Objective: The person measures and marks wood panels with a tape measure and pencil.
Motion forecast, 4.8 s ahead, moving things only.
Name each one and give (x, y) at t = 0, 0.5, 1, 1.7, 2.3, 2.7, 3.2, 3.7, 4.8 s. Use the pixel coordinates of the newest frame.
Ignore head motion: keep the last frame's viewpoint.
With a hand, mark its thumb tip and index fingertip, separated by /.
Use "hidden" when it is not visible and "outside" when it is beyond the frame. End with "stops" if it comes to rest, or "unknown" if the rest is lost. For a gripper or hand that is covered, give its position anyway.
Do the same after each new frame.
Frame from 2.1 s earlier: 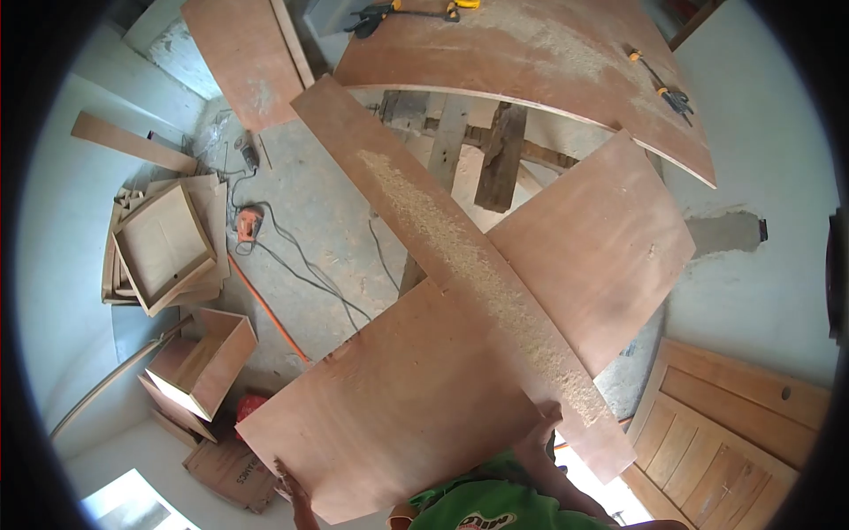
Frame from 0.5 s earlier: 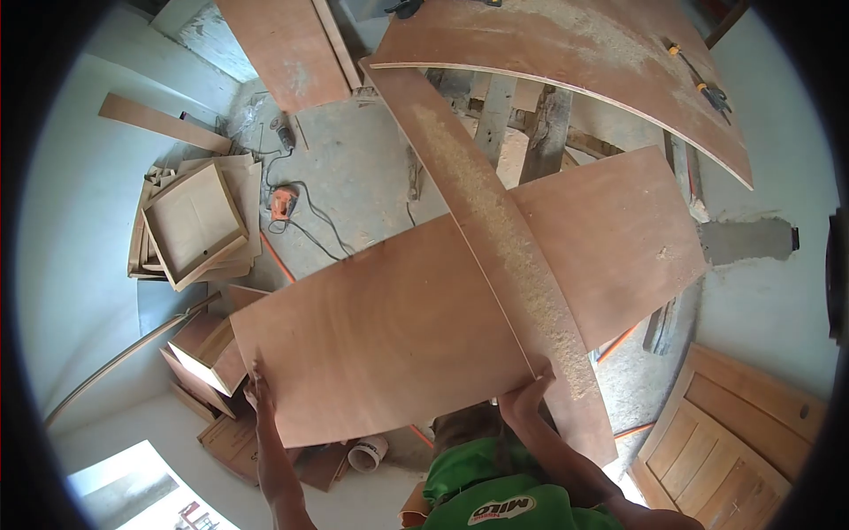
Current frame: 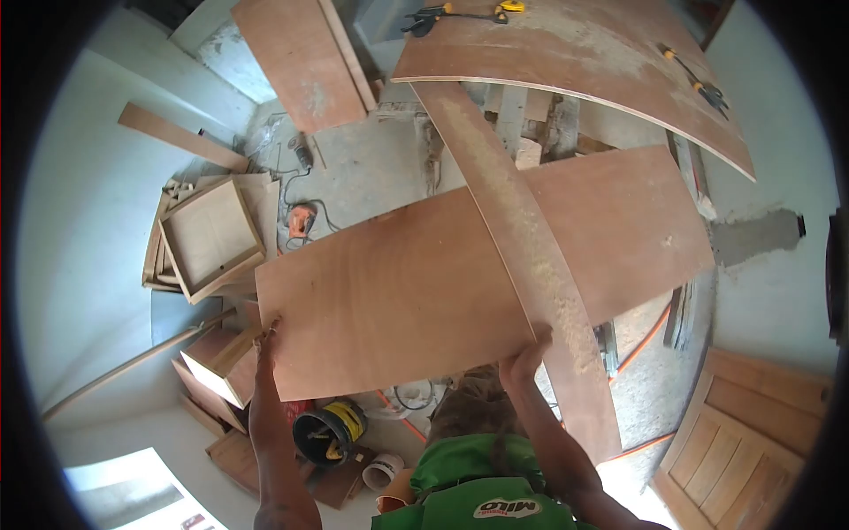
wide rectangular plywood panel: (484, 265) (487, 263) (472, 263) (482, 268) (481, 257) (494, 216) (490, 197) (480, 204) (558, 205)
long narrow plywood strip: (524, 245) (541, 249) (538, 233) (533, 285) (564, 384) (600, 358) (517, 358) (524, 346) (601, 137)
left hand: (277, 315)/(270, 322) (293, 296)/(283, 303) (299, 302)/(290, 304) (298, 326)/(295, 324) (280, 315)/(284, 319) (310, 239)/(301, 256) (314, 192)/(308, 188) (316, 227)/(320, 222) (382, 233)/(379, 206)
right hand: (555, 335)/(531, 316) (534, 324)/(507, 321) (507, 310)/(549, 254) (520, 437)/(568, 402) outside/(571, 524) (458, 515)/(521, 518) (369, 471)/(420, 489) (359, 448)/(405, 465) (544, 158)/(580, 136)

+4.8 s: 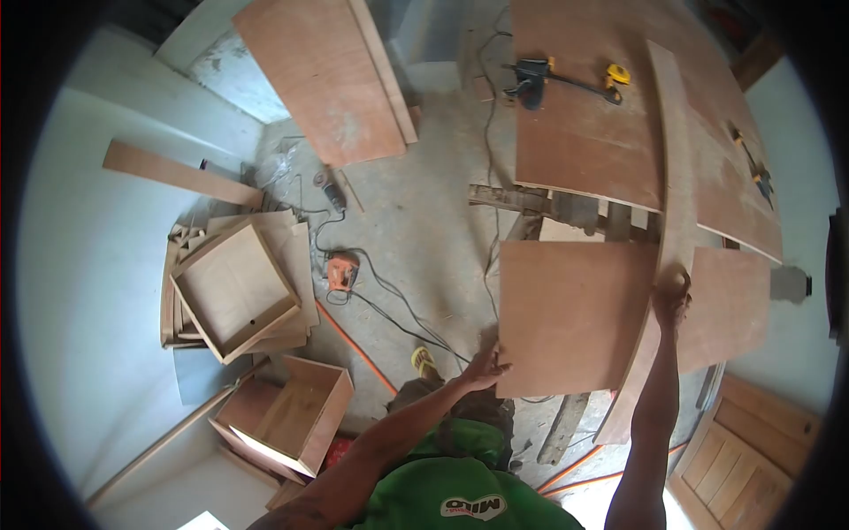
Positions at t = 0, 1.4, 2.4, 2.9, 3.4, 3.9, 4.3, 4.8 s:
wide rectangular plywood panel: (643, 313) outside stops
long narrow plywood strip: (677, 232) outside stops
left hand: (509, 363)/(497, 328) (281, 179)/(278, 188) (226, 8)/(240, 1) (248, 28)/(256, 30) (367, 110)/(362, 114) (376, 438)/(390, 435) (451, 492)/(468, 492) outside
right hand: (651, 288)/(683, 272) (461, 188)/(471, 189) (423, 182)/(434, 188) (350, 275)/(361, 284) (303, 359)/(307, 364) (334, 439)/(335, 438) (367, 484)/(366, 480) outside

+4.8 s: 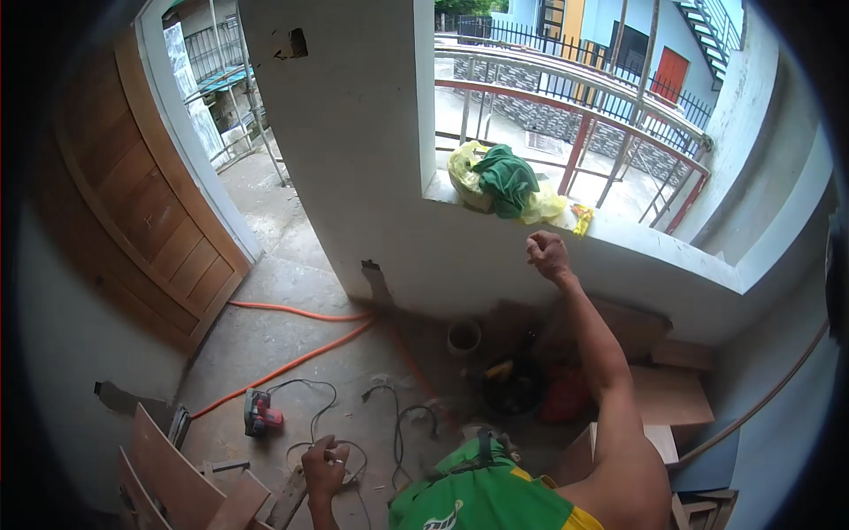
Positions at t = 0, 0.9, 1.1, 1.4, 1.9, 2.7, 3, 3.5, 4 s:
green cloth: (505, 179) (539, 84) (552, 120) (528, 209) (520, 334) (540, 359) (542, 364) (558, 352) (554, 349)
left hand: (348, 451)/(334, 437) (522, 174)/(455, 116) (509, 102)/(492, 76) (441, 73)/(448, 75) (307, 341)/(339, 318) (398, 423)/(413, 395) (408, 413)/(424, 386) (443, 402)/(453, 376) (552, 366)/(545, 340)
right hand: (527, 241)/(527, 243) (545, 14)/(540, 21) (540, 27)/(529, 26) (573, 188)/(555, 186) (550, 298)/(537, 301) (552, 317)/(537, 319) (555, 325)/(540, 326) (535, 344)/(517, 345) (520, 352)/(500, 355)

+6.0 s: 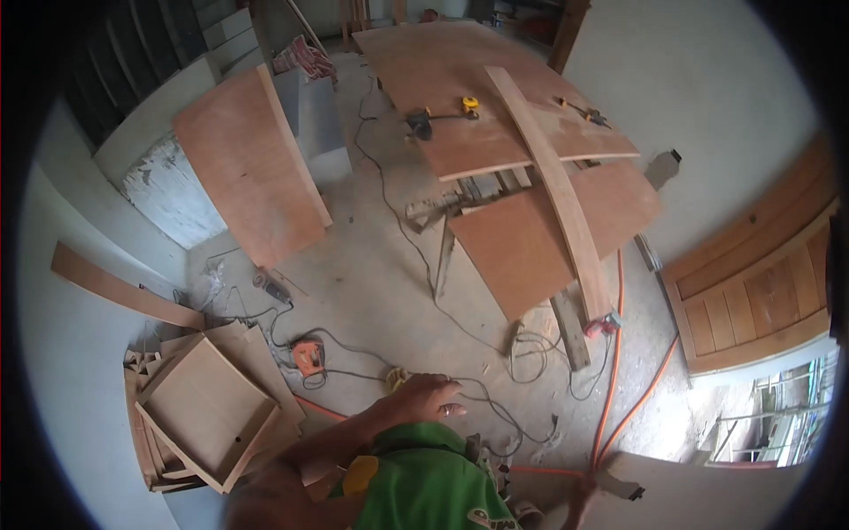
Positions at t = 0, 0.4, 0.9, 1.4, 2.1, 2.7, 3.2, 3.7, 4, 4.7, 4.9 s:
left hand: (462, 412)/(458, 387) (345, 291)/(335, 279) (341, 214)/(335, 212) (389, 154)/(383, 149) (407, 150)/(410, 151) (411, 148)/(414, 152) (412, 147)/(411, 152) (412, 151)/(412, 155) (418, 145)/(415, 151) (407, 159)/(408, 160) (406, 159)/(407, 161)
right hand: (579, 480)/(584, 476) (442, 317)/(446, 312) (468, 174)/(466, 191) (472, 172)/(469, 182) (495, 166)/(493, 179) (506, 150)/(505, 160) (504, 155)/(499, 166) (507, 151)/(500, 165) (503, 155)/(497, 169) stops

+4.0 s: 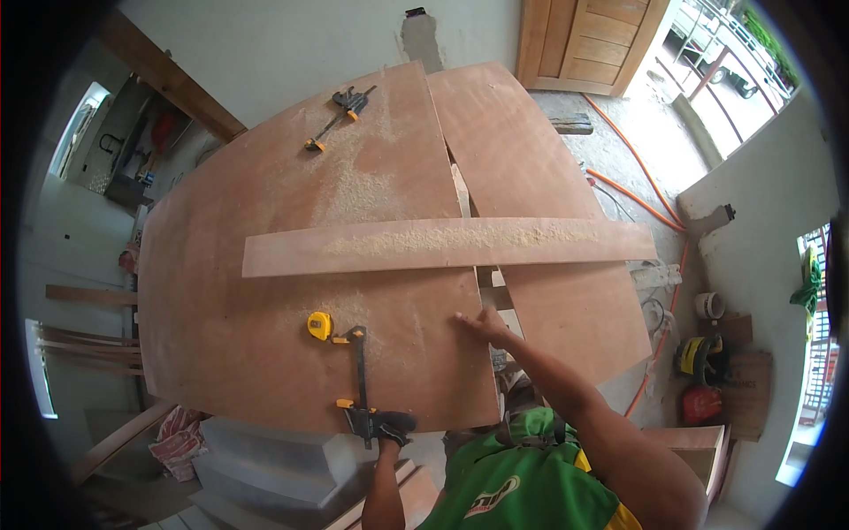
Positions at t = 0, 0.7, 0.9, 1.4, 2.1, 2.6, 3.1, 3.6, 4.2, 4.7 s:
large plywood sheet: (305, 262) (305, 262) (305, 262) (297, 270) (296, 297) (294, 314) (290, 320) (291, 320) (303, 321) (319, 315)
left hand: (400, 418)/(398, 415) (403, 421)/(396, 414) (401, 420)/(396, 414) (402, 427)/(392, 418) (406, 426)/(392, 415) (422, 429)/(405, 417) (423, 436)/(418, 426) (444, 526)/(443, 520) outside/(437, 522) outside
right hand: (456, 317)/(465, 324) (456, 315)/(469, 325) (457, 315)/(470, 324) (460, 319)/(459, 326) (455, 323)/(462, 326) (456, 321)/(461, 324) (458, 323)/(460, 324) (456, 321)/(464, 319) (466, 315)/(468, 312) (469, 305)/(470, 304)

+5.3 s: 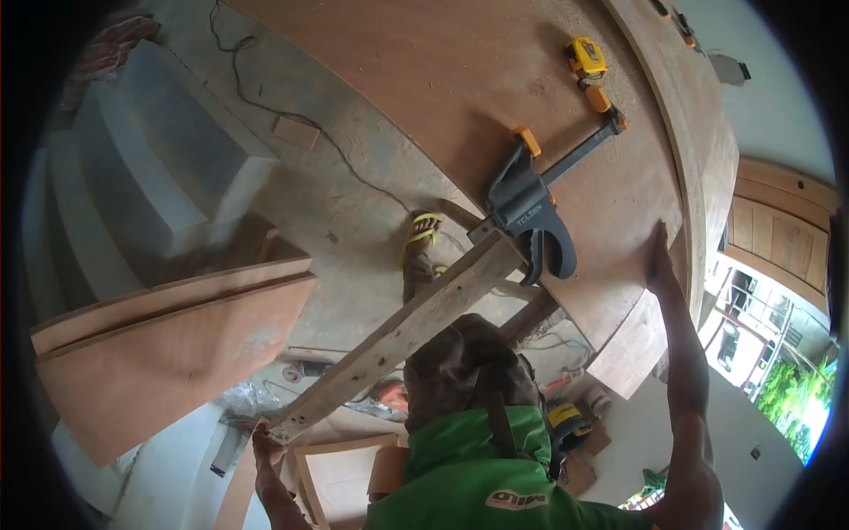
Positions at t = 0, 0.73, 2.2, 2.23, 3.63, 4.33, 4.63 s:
rough wooden plank with pointed end: (398, 338) (416, 429) (332, 464) (324, 481) (176, 458) outside outside
large plywood sheet: (557, 93) (520, 30) outside stops
left hand: (284, 451)/(270, 431) (402, 398)/(368, 334) outside/(315, 529) outside/(313, 529) (174, 368)/(169, 379) (575, 409)/(569, 395) (656, 406)/(647, 396)
right hand: (662, 227)/(645, 226) (655, 226)/(642, 221) (626, 273)/(631, 272) (616, 277)/(622, 277) (521, 488)/(517, 496) (539, 483)/(532, 489) (558, 482)/(552, 488)

